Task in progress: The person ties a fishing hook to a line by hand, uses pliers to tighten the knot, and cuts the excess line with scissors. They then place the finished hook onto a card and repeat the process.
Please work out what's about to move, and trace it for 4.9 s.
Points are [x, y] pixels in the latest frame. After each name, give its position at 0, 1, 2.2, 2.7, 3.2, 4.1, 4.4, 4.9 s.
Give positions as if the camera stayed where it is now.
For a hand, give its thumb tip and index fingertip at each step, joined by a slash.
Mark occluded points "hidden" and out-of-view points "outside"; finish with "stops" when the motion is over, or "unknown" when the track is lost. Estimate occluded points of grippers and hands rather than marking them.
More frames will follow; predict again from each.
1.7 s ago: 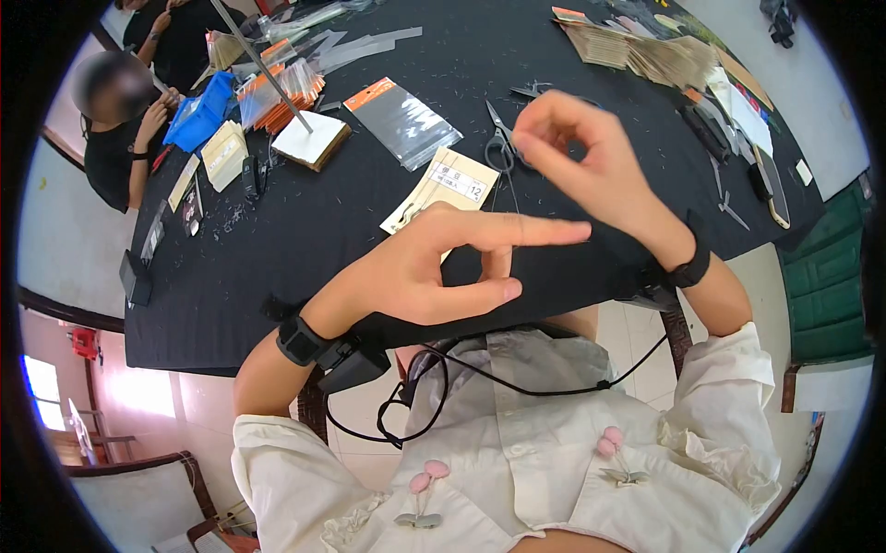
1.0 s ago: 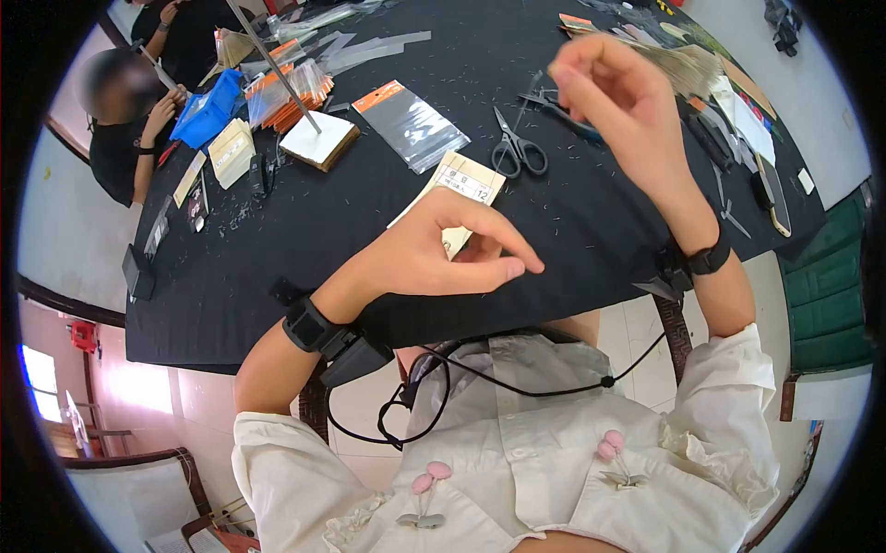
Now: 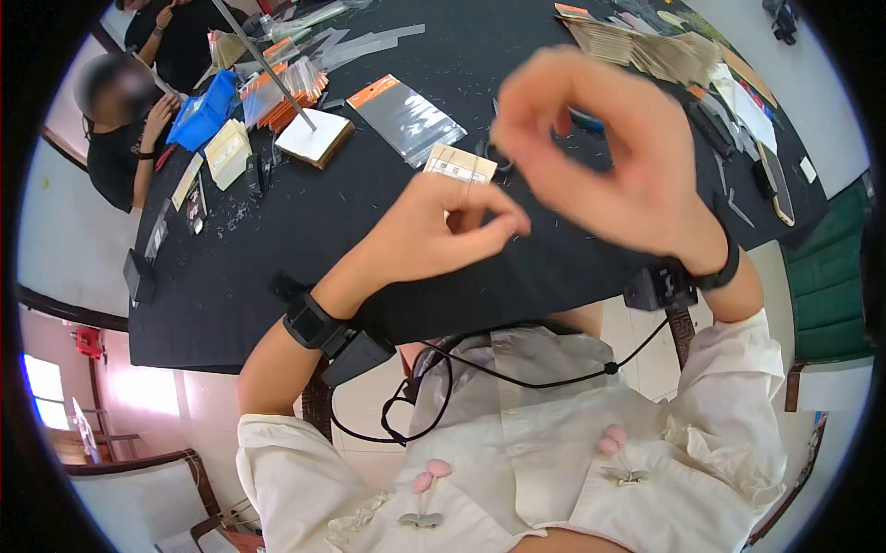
thin fishing line with hook: [507, 187] [485, 148] [489, 154] [483, 158] [477, 166] [489, 156] [489, 156] [492, 149]
pliers with black and blue handles: [579, 118] [579, 118] [539, 165] [541, 173] [529, 183] [544, 178] [544, 176] [548, 171]
left hand: [502, 232]/[510, 216] [477, 155]/[479, 152] [479, 160]/[480, 157] [474, 150]/[476, 175] [473, 150]/[463, 183] [478, 157]/[479, 160] stops
right hand: [517, 146]/[515, 125] [559, 89]/[563, 85] [589, 206]/[604, 191] [590, 200]/[602, 188] [579, 208]/[590, 194] [589, 211]/[601, 197] [588, 210]/[600, 193] [592, 206]/[606, 192]

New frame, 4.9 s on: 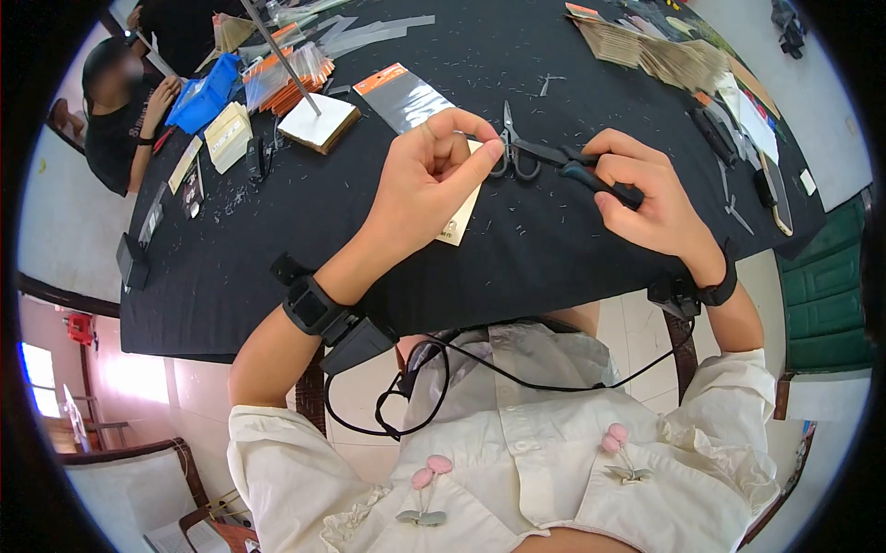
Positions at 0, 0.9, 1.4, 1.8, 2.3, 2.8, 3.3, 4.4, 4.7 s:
thin fishing line with hook: [507, 141] [500, 169] [521, 131] [536, 64] [520, 64] [541, 139] [532, 139] [458, 143] [469, 139]
pliers with black and blue handles: [573, 165] [575, 186] [606, 161] [656, 83] [640, 63] [651, 129] hidden [639, 138] [639, 138]
beige printed hook card: [455, 205] [455, 205] [455, 205] [454, 192] [436, 188] [427, 211] stops
left hand: [492, 150]/[491, 149] [486, 145]/[461, 190] [478, 144]/[514, 157] [473, 146]/[489, 91] [458, 151]/[471, 121] [432, 143]/[446, 136] [424, 151]/[438, 124] [423, 154]/[422, 143] [445, 157]/[457, 134]
right hand: [603, 203]/[618, 191] [598, 222]/[610, 203] [629, 199]/[644, 185] [665, 121]/[687, 118] [654, 92]/[676, 96] [662, 145]/[676, 145] [576, 136]/[573, 120] [488, 155]/[493, 149] [499, 132]/[499, 126]

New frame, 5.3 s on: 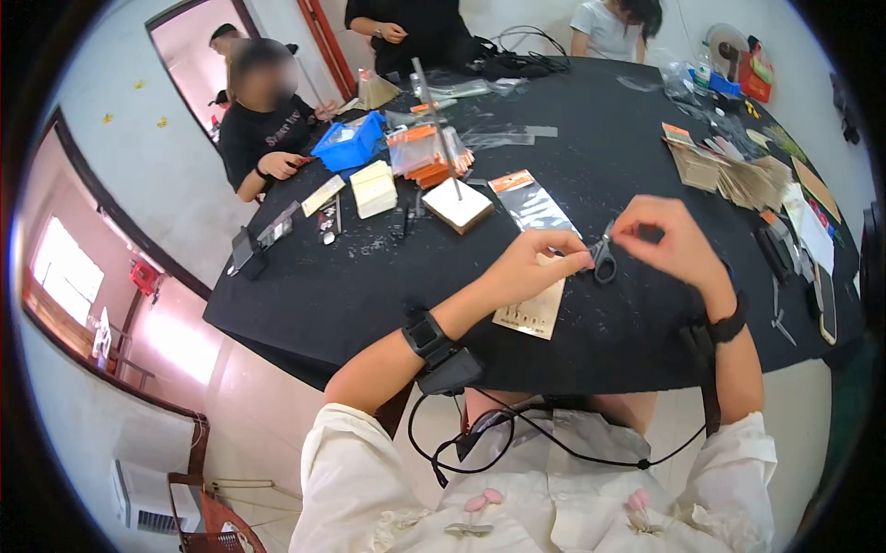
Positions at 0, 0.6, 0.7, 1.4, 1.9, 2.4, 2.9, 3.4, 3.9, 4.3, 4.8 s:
thin fishing line with hook: [601, 245] [642, 251] [635, 242] [608, 288] [608, 290] [608, 290] [604, 284] stops
left hand: [587, 261]/[589, 266] [590, 320]/[596, 316] [587, 305]/[594, 299] [590, 282]/[593, 270] [594, 282]/[595, 280] [591, 283]/[593, 276] [582, 252]/[584, 252] [577, 242]/[581, 241] [581, 248]/[581, 245] [579, 251]/[579, 247] [580, 260]/[582, 246]
right hand: [624, 240]/[621, 232] [686, 198]/[684, 195] [681, 197]/[678, 195] [598, 258]/[593, 251] [597, 259]/[592, 250] [594, 260]/[590, 253] [613, 228]/[609, 214] [593, 252]/[591, 253] [597, 250]/[595, 250] [600, 248]/[596, 246] [598, 260]/[597, 260]

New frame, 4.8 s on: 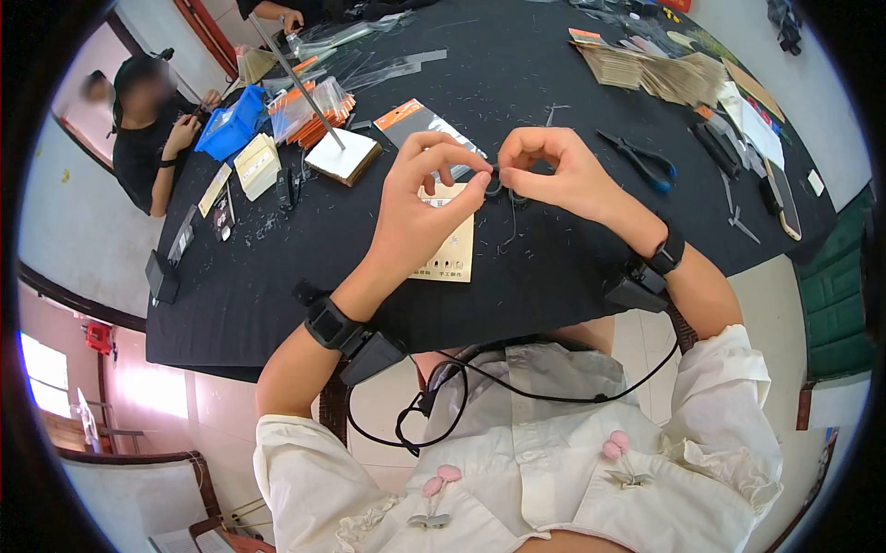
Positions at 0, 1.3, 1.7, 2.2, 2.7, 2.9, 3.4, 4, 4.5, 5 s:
small gray-handled scissors: [507, 184] [507, 184] [507, 184] [507, 184] [507, 184] [507, 174] [533, 162] [475, 141] [464, 156] [469, 152]
left hand: [481, 184]/[481, 167] [482, 181]/[479, 175] [480, 179]/[481, 176] [488, 189]/[488, 185] [443, 146]/[452, 149] [443, 147]/[449, 148] [445, 145]/[449, 145] [440, 144]/[446, 146] [431, 142]/[443, 139] [432, 141]/[437, 144]
right hand: [505, 179]/[505, 179] [504, 176]/[504, 175] [506, 174]/[506, 173] [506, 164]/[504, 166] [516, 172]/[525, 167] [502, 177]/[527, 171] [547, 173]/[566, 162] [516, 179]/[512, 144] [514, 181]/[526, 138] [513, 178]/[526, 143]

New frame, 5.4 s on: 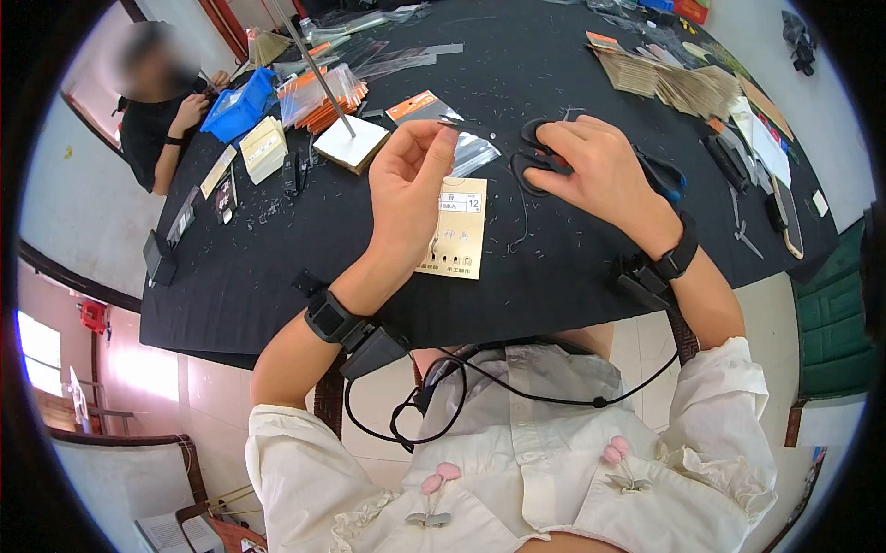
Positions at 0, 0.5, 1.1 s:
small gray-handled scissors: [515, 145] [524, 125] [547, 106]
left hand: [450, 132]/[454, 133] [452, 133]/[460, 133] [465, 163]/[464, 158]
right hand: [533, 175]/[546, 145] [536, 158]/[552, 139] [548, 133]/[579, 127]

